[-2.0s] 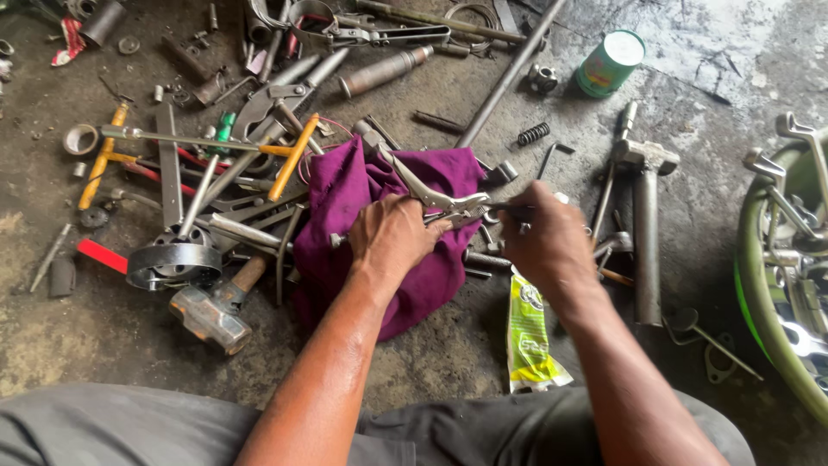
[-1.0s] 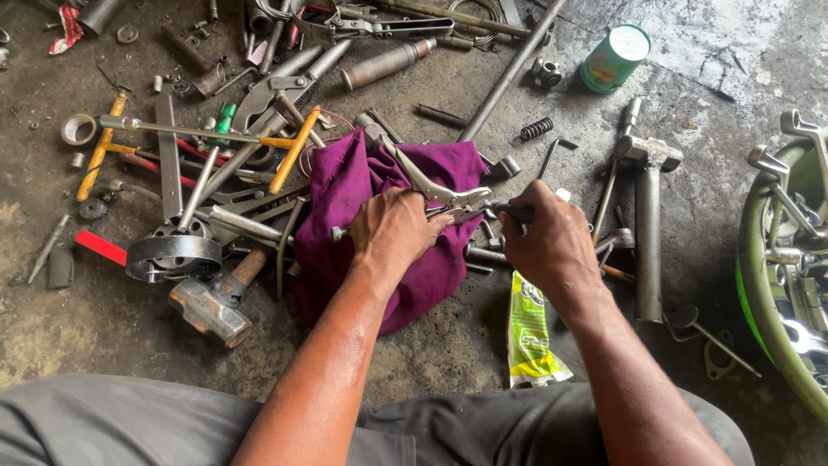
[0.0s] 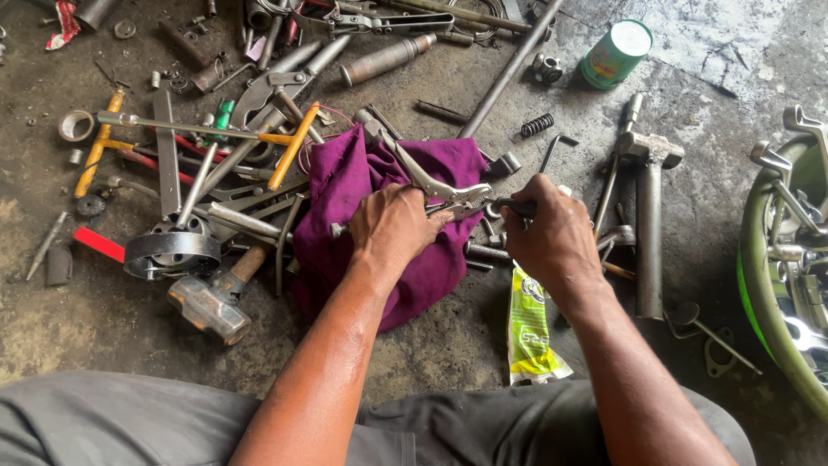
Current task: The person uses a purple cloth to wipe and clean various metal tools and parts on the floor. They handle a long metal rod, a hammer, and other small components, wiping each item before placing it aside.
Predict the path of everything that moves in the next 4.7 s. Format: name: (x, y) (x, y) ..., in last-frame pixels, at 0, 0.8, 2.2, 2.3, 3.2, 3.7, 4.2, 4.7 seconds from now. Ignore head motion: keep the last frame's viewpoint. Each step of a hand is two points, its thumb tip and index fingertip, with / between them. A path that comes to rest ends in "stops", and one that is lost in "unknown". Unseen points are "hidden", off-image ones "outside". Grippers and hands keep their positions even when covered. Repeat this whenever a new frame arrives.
purple cloth: (388, 230) (388, 230) (388, 230) (388, 230) (388, 230) (436, 220) (491, 201) (474, 210)
silver locking pliers: (433, 188) (433, 187) (433, 185) (435, 186) (374, 123) (378, 146) (424, 169) (450, 191)
dark metal T-shaped tool: (519, 206) (517, 207) (522, 202) (529, 201) (565, 190) (586, 184) (586, 184) hidden
left hand: (448, 218)/(417, 207) (448, 218)/(415, 208) (448, 217)/(416, 210) (448, 217)/(415, 209) (382, 138)/(407, 166) (419, 166)/(370, 182) (470, 198)/(444, 175) (473, 206)/(449, 180)
right hand: (505, 210)/(518, 206) (506, 214)/(521, 210) (510, 205)/(525, 198) (512, 206)/(526, 197) (471, 246)/(498, 218) (478, 247)/(473, 239) (498, 213)/(495, 191) (520, 186)/(515, 178)

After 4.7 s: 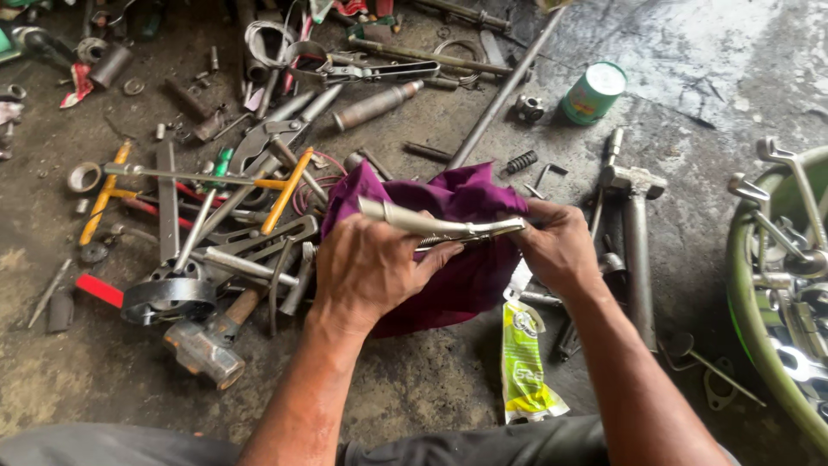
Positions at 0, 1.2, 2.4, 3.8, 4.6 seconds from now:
purple cloth: (446, 252) (507, 255) (502, 256) (607, 214) (523, 274)
silver locking pliers: (433, 228) (410, 217) (407, 212) (513, 242) (466, 199)
left hand: (456, 242)/(433, 218) (459, 234)/(429, 219) (451, 226)/(413, 222) (522, 260)/(510, 287) (473, 231)/(451, 245)
right hand: (506, 219)/(501, 211) (566, 216)/(545, 205) (583, 190)/(563, 182) (666, 179)/(627, 171) (528, 210)/(539, 189)

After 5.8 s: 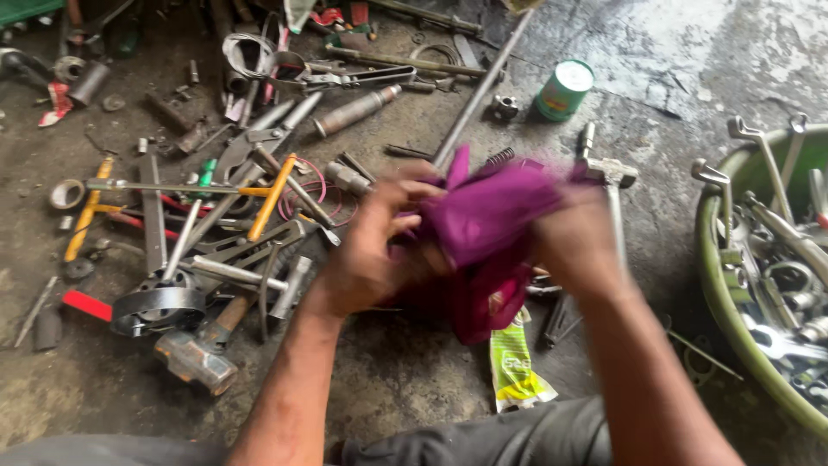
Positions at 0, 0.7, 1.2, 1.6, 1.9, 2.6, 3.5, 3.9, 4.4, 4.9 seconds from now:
purple cloth: (485, 239) (392, 274) (381, 305) (373, 311) (390, 296) (360, 304) (352, 316) (350, 314) (359, 314) (367, 293)
small steel socket: hidden hidden hidden hidden hidden hidden (414, 263) (443, 250) (411, 269) (468, 221)
left hand: (440, 268)/(430, 202) (347, 262)/(349, 252) (396, 269)/(402, 251) (341, 219)/(336, 209) (350, 223)/(364, 208) (438, 235)/(434, 242) (405, 217)/(415, 234) (448, 243)/(449, 235) (396, 209)/(398, 205) (449, 243)/(462, 238)
right hand: (529, 198)/(508, 208) (519, 184)/(515, 193) (486, 248)/(477, 244) (490, 254)/(489, 247) (479, 278)/(475, 271) (461, 239)/(464, 249) (438, 278)/(427, 263) (470, 233)/(453, 246) (414, 284)/(411, 286) (461, 246)/(466, 224)

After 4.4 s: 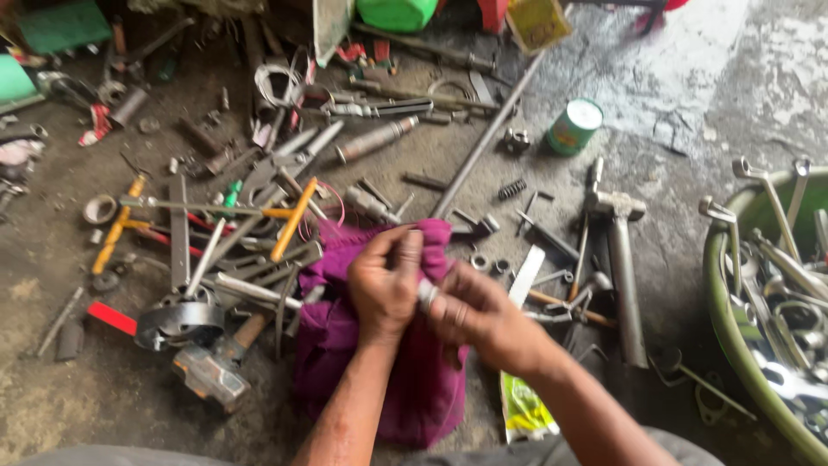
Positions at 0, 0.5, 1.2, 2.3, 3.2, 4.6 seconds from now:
purple cloth: (375, 337) (384, 316) (369, 320) (403, 323) (416, 309) (449, 336)
small steel socket: (428, 294) (485, 250) (478, 273) hidden hidden hidden
left hand: (417, 235)/(418, 231) (465, 271)/(478, 266) (469, 268)/(472, 258) (406, 243)/(427, 232) (364, 301)/(354, 265) (481, 312)/(478, 259)
right hand: (432, 309)/(429, 311) (478, 274)/(482, 253) (486, 269)/(473, 299) (544, 304)/(524, 285) (472, 313)/(454, 293) (519, 279)/(503, 271)

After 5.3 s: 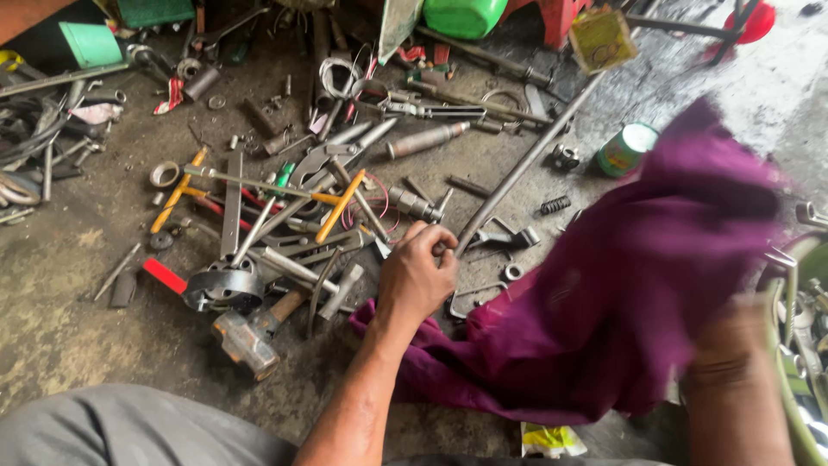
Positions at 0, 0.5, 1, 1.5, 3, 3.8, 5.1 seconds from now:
purple cloth: (621, 291) (613, 302) (616, 308) (593, 304) (505, 319) (506, 304) (492, 319)
T-handle socket wrench with yellow grip and steel shaft: (272, 188) (278, 185) (319, 158) (472, 223) (448, 204) stops
short shiny metal tube: (440, 250) (422, 229) (393, 197) (341, 140) (551, 225) (484, 234) (499, 249)
left hand: (442, 249)/(445, 245) (315, 219)/(296, 193) (331, 185)/(325, 170) (344, 85)/(383, 161) (343, 183)/(320, 175) (496, 238)/(494, 227) (495, 230)/(494, 246)
right hand: (655, 287)/(614, 283) (804, 245)/(770, 250) (827, 244)/(768, 249) (704, 233)/(661, 217) (593, 231)/(555, 223) (517, 279)/(511, 266) (505, 267)/(518, 257)

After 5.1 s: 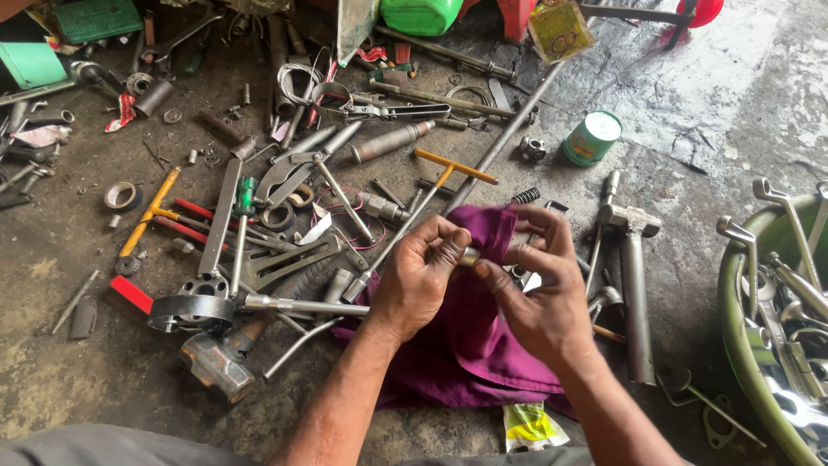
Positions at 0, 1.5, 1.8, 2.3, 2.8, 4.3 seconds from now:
short shiny metal tube: (468, 256) (474, 248) (475, 256) (489, 259) (474, 247) (480, 259)
left hand: (463, 236)/(464, 252) (472, 243)/(469, 239) (482, 253)/(475, 251) (490, 265)/(485, 254) (481, 255)/(469, 240) (478, 266)/(473, 253)
right hand: (476, 274)/(488, 262) (485, 264)/(484, 253) (493, 263)/(489, 254) (510, 254)/(503, 251) (494, 261)/(490, 246) (494, 273)/(500, 265)

